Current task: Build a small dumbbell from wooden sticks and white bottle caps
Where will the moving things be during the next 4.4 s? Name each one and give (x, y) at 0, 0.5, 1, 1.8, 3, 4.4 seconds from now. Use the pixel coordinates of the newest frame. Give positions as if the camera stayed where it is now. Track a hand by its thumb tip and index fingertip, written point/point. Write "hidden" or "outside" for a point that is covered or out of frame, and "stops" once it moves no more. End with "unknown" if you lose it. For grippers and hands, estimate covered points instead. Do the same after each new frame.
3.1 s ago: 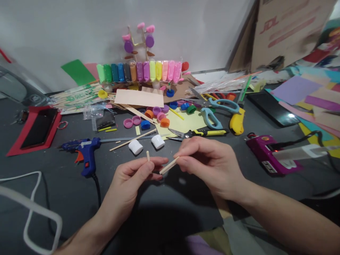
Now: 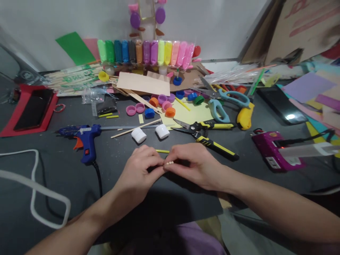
bundle of short wooden sticks: (168, 164) (174, 160) (175, 159) (175, 160) (171, 157) (153, 150)
left hand: (166, 164)/(168, 171) (172, 168)/(173, 176) (168, 167)/(171, 180) (171, 168)/(174, 180) (172, 163)/(176, 170) (159, 152)/(163, 161)
right hand: (165, 165)/(167, 169) (173, 150)/(183, 155) (173, 149)/(182, 155) (174, 148)/(183, 154) (165, 159)/(176, 158) (216, 147)/(214, 147)

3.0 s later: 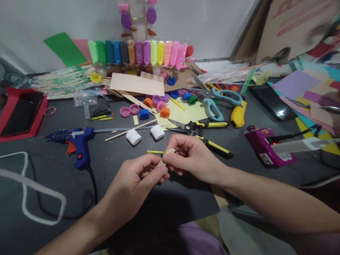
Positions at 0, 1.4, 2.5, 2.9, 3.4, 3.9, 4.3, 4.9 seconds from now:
bundle of short wooden sticks: (166, 158) (147, 152) (146, 149) (144, 146) (144, 147) (144, 148) (148, 148) (148, 145)
black and yellow snips: (194, 128) (196, 131) (192, 150) (177, 144) (179, 146) (179, 149) (179, 143) (183, 136)
left hand: (167, 164)/(172, 171) (153, 154)/(157, 162) (149, 153)/(156, 159) (146, 150)/(153, 155) (146, 150)/(154, 157) (147, 151)/(155, 158) (149, 153)/(157, 160) (148, 148)/(154, 154)
right hand: (159, 161)/(171, 158) (211, 146)/(210, 145) (206, 164)/(180, 141) (193, 156)/(168, 135) (193, 160)/(169, 140) (194, 163)/(167, 141) (193, 158)/(169, 136) (193, 150)/(175, 129)

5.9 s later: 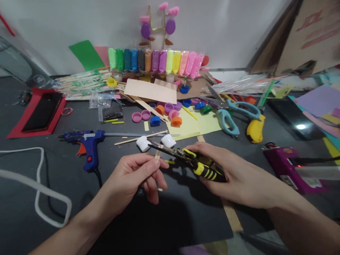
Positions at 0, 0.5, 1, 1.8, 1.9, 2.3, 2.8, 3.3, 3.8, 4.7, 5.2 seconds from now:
bundle of short wooden sticks: (158, 156) (161, 158) (161, 161) (178, 179) (176, 177) (176, 180) (168, 176) (169, 175) (169, 178) (157, 164) (160, 165)
black and yellow snips: (190, 160) (193, 158) (204, 141) (207, 141) (207, 141) (207, 141) (207, 141) (207, 141) (207, 141) (206, 141) (219, 145)
left hand: (163, 158)/(168, 168) (162, 162)/(170, 170) (162, 165)/(172, 174) (178, 181)/(181, 197) (179, 181)/(181, 196) (179, 184)/(181, 197) (179, 174)/(180, 184) (175, 174)/(180, 181) (176, 179)/(178, 195) (162, 169)/(165, 184) (162, 169)/(168, 183)
right hand: (203, 176)/(184, 153) (200, 172)/(184, 149) (210, 151)/(209, 133) (177, 179)/(177, 180) (177, 175)/(180, 180) (176, 180)/(181, 186) (170, 190)/(165, 165) (171, 184)/(162, 161) (170, 186)/(159, 166) (218, 156)/(215, 137) (235, 160)/(223, 136)

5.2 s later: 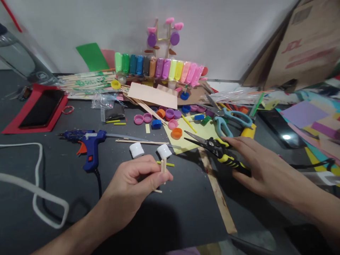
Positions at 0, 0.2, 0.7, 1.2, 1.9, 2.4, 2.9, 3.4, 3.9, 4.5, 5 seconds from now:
bundle of short wooden sticks: (164, 166) (161, 168) (162, 171) (161, 171) (162, 176) (162, 177) (163, 173) (163, 170) stops
black and yellow snips: (216, 149) (205, 167) (207, 173) (204, 174) (206, 178) (205, 179) (205, 179) (206, 178) (206, 178) stops
left hand: (165, 171)/(171, 183) (166, 171)/(169, 184) (167, 171)/(167, 188) (161, 170)/(161, 187) (165, 184)/(161, 200) (166, 183)/(160, 200) (170, 177)/(169, 194) (168, 173)/(170, 189) (167, 171)/(168, 189) (168, 172)/(169, 181) (168, 170)/(170, 179)
right hand: (230, 164)/(220, 141) (223, 184)/(205, 153) (229, 185)/(210, 157) (228, 185)/(209, 159) (222, 193)/(201, 175) (222, 193)/(199, 175) (221, 195)/(199, 180) (220, 195)/(201, 173) (223, 195)/(199, 171) (225, 197)/(200, 171) (225, 194)/(202, 178)

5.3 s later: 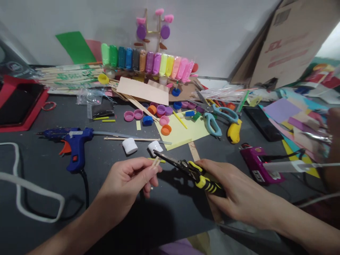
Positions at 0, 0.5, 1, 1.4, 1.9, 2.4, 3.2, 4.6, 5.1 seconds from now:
black and yellow snips: (193, 173) (194, 172) (196, 174) (194, 164) (197, 175) (195, 175) (196, 176) (197, 175) (198, 175)
left hand: (160, 166)/(162, 174) (154, 170)/(152, 191) (155, 164)/(161, 176) (155, 166)/(162, 173) (149, 164)/(156, 174) (147, 166)/(154, 175) (147, 165)/(154, 180) (149, 165)/(157, 178) (148, 164)/(160, 167)
right hand: (210, 188)/(194, 176) (213, 189)/(194, 166) (209, 184)/(198, 177) (206, 173)/(194, 155) (207, 182)/(198, 166) (208, 182)/(199, 174) (209, 188)/(198, 175) (209, 185)/(201, 177) (209, 183)/(198, 175)

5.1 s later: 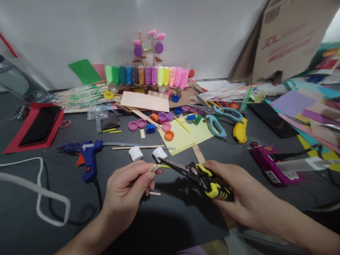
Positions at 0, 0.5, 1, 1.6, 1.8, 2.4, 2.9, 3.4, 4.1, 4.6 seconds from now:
bundle of short wooden sticks: (153, 169) (154, 171) (151, 173) (153, 174) (153, 173) (152, 174) (155, 171) (156, 171) (146, 163) (145, 168)
short wooden stick: (154, 193) (154, 193) (154, 193) (154, 193) (154, 193) (154, 193) (154, 193) (154, 193) (154, 193) (147, 195)
black and yellow snips: (202, 178) (202, 180) (201, 181) (201, 184) (201, 182) (201, 182) (206, 173) (201, 182) (205, 159) (205, 166)
left hand: (152, 170)/(163, 173) (152, 171)/(162, 181) (153, 172)/(159, 173) (150, 172)/(156, 175) (149, 173)/(157, 176) (153, 173)/(161, 179) (155, 173)/(167, 174) (158, 171)/(167, 186) (151, 163)/(153, 171) (153, 165)/(154, 171)
right hand: (214, 187)/(202, 179) (212, 188)/(206, 185) (213, 192)/(203, 182) (213, 192)/(203, 186) (212, 190)/(201, 175) (214, 189)/(204, 183) (213, 182)/(204, 170) (211, 190)/(202, 181) (213, 166)/(219, 163) (155, 199)/(157, 197)

